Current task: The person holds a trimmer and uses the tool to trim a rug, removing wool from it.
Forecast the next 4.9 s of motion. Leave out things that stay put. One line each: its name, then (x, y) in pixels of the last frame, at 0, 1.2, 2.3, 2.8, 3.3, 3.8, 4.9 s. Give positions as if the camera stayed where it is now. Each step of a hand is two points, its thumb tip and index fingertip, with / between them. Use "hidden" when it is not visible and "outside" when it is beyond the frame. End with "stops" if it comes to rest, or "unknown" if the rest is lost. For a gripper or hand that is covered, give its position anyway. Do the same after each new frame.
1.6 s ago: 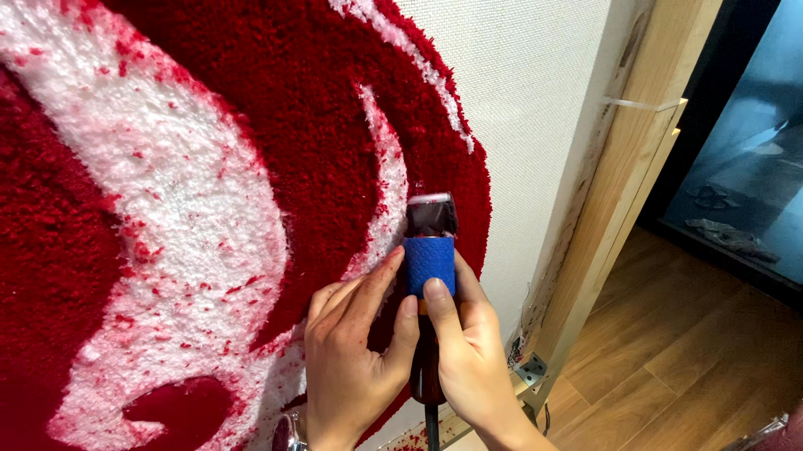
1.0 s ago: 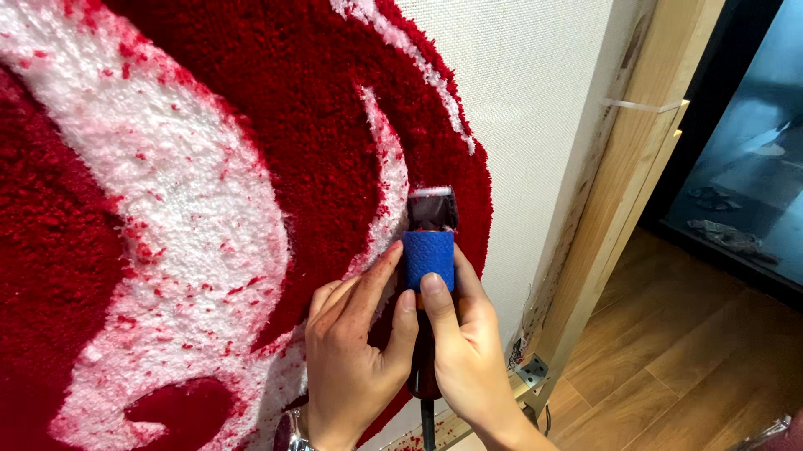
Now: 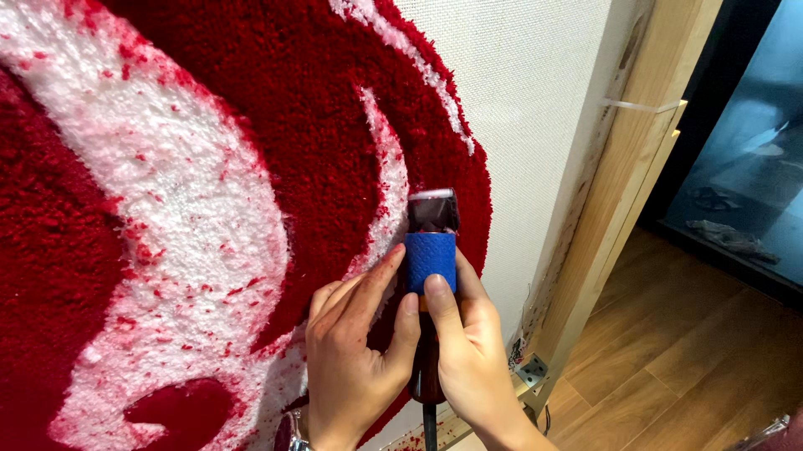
electric trimmer with blue grip: (430, 282) (432, 282) (435, 278) (450, 284) (430, 331) (427, 331) (426, 316)
left hand: (413, 301)/(404, 253) (417, 302)/(405, 254) (420, 300)/(406, 252) (427, 311)/(413, 257) (418, 323)/(409, 286) (416, 324)/(404, 288) (413, 314)/(401, 278)
right hand: (433, 280)/(420, 245) (435, 279)/(419, 246) (435, 275)/(425, 238) (457, 280)/(455, 237) (435, 329)/(429, 287) (430, 325)/(420, 288) (430, 311)/(412, 281)

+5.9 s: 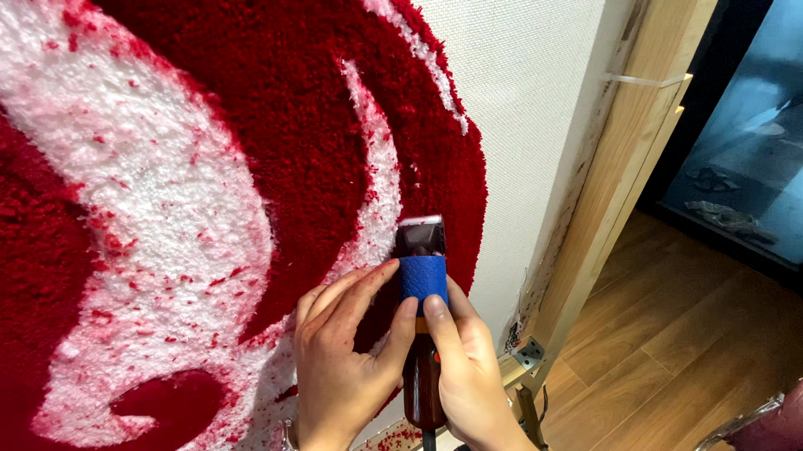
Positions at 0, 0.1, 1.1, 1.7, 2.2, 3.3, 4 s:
electric trimmer with blue grip: (423, 304) (423, 303) (429, 301) (430, 301) (428, 300) (429, 287) (429, 279)
left hand: (410, 303)/(398, 267) (411, 303)/(398, 266) (416, 301)/(403, 265) (419, 301)/(404, 265) (414, 299)/(403, 264) (415, 287)/(404, 251) (415, 285)/(401, 244)
right hand: (432, 299)/(408, 278) (431, 297)/(408, 276) (438, 296)/(414, 287) (443, 297)/(419, 270) (437, 292)/(412, 279) (439, 281)/(414, 264) (439, 272)/(416, 248)

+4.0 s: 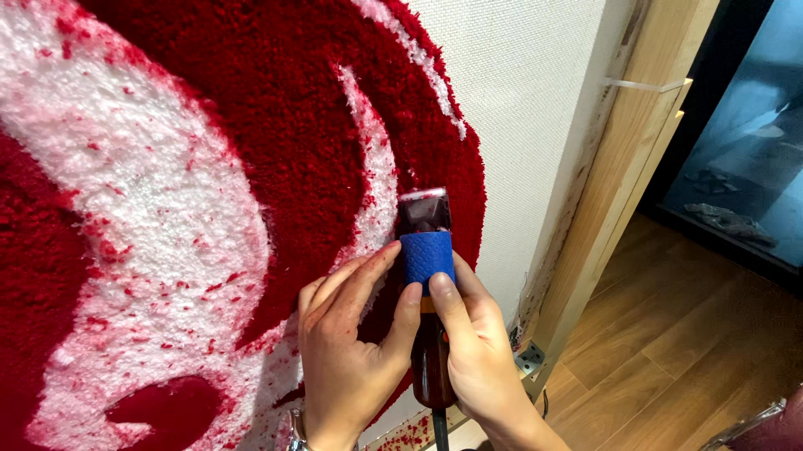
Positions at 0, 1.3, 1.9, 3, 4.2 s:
electric trimmer with blue grip: (428, 283) (433, 289) (427, 278) (428, 280) (443, 264)
left hand: (414, 290)/(399, 249) (420, 294)/(403, 254) (420, 297)/(399, 255) (419, 299)/(399, 257) (404, 304)/(390, 266)
right hand: (438, 277)/(415, 252) (445, 281)/(416, 268) (439, 269)/(411, 257) (441, 271)/(411, 256) (456, 252)/(427, 257)

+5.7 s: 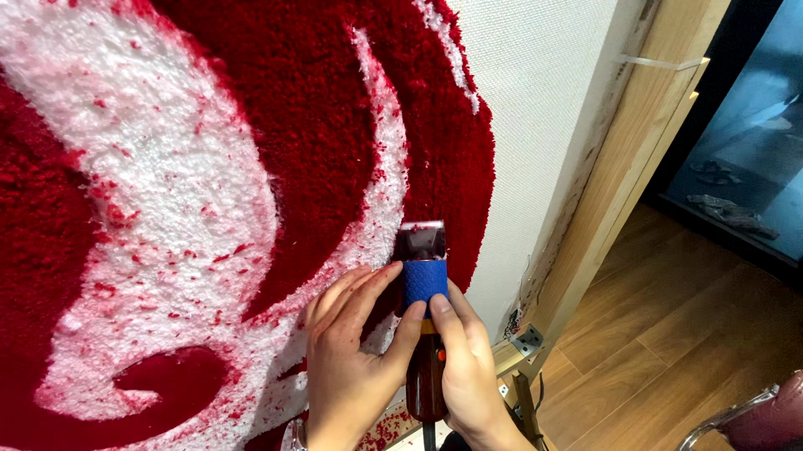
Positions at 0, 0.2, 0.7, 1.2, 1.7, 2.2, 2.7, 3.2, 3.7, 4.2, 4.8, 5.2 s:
electric trimmer with blue grip: (425, 307) (426, 305) (430, 300) (424, 308) (424, 303) (426, 295) (430, 307) (427, 298) (426, 291) (426, 287) (434, 291) (452, 294)
left hand: (418, 309)/(400, 264) (418, 309)/(398, 266) (419, 311)/(402, 270) (419, 310)/(399, 269) (419, 310)/(399, 270) (417, 311)/(399, 271) (419, 310)/(403, 274) (417, 311)/(399, 271) (415, 311)/(398, 273) (418, 314)/(399, 275) (417, 311)/(399, 274) (419, 214)/(409, 188)
right hand: (435, 299)/(412, 286) (435, 296)/(410, 282) (443, 292)/(421, 280) (436, 298)/(412, 286) (436, 291)/(409, 283) (437, 286)/(415, 282) (444, 299)/(421, 279) (437, 290)/(414, 281) (436, 282)/(413, 274) (439, 277)/(414, 273) (447, 281)/(422, 277) (463, 285)/(441, 285)

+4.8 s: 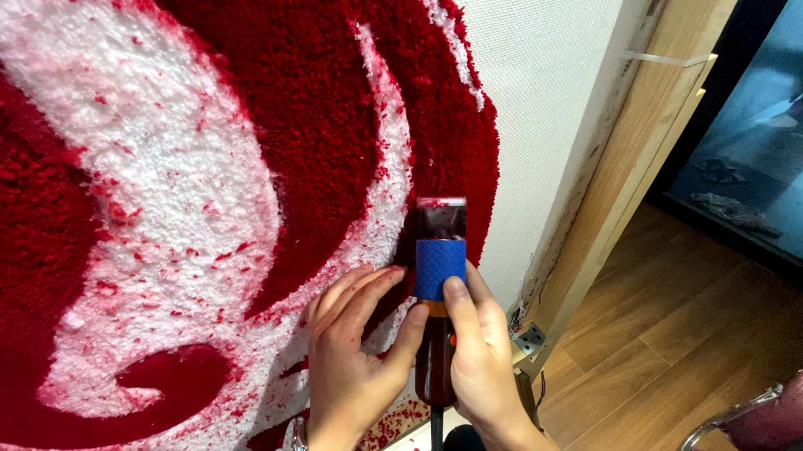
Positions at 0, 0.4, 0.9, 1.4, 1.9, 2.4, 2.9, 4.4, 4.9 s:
electric trimmer with blue grip: (439, 289) (457, 292) (452, 295) (441, 291) (439, 283) (442, 288) (438, 280) (443, 274) (444, 268)
left hand: (422, 310)/(404, 273) (425, 212)/(415, 186) (432, 250)/(418, 235) (435, 274)/(417, 253) (431, 272)/(415, 247) (433, 273)/(415, 252) (430, 268)/(412, 247) (435, 265)/(418, 244) (434, 263)/(419, 241)
right hand: (452, 280)/(427, 275) (468, 284)/(446, 283) (464, 286)/(435, 275) (450, 280)/(425, 282) (448, 273)/(421, 274) (451, 278)/(423, 274) (448, 269)/(422, 272) (455, 261)/(429, 270) (455, 255)/(426, 254)

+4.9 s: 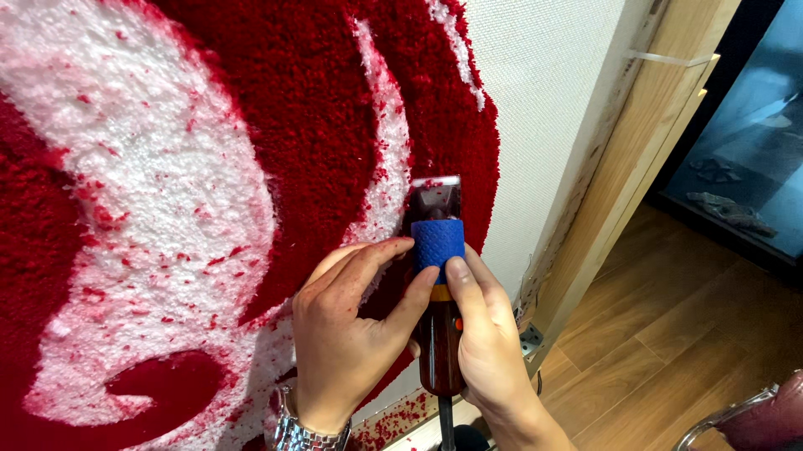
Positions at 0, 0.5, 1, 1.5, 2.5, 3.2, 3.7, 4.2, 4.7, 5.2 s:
electric trimmer with blue grip: (439, 273) (450, 272) (448, 316) (442, 316) (440, 305) (438, 300) (437, 296) (437, 294) stops
left hand: (429, 269)/(413, 246) (428, 273)/(412, 252) (427, 305)/(433, 276) (432, 314)/(435, 294) (432, 305)/(432, 291) (430, 299)/(432, 282) (431, 293)/(432, 276) (432, 292)/(433, 279) (430, 287)/(431, 269) (431, 288)/(430, 279)
right hand: (450, 260)/(421, 258) (461, 260)/(434, 254) (447, 317)/(429, 279) (452, 309)/(420, 297) (449, 295)/(416, 293) (447, 290)/(419, 296) (447, 286)/(424, 299) (446, 286)/(420, 296) stops

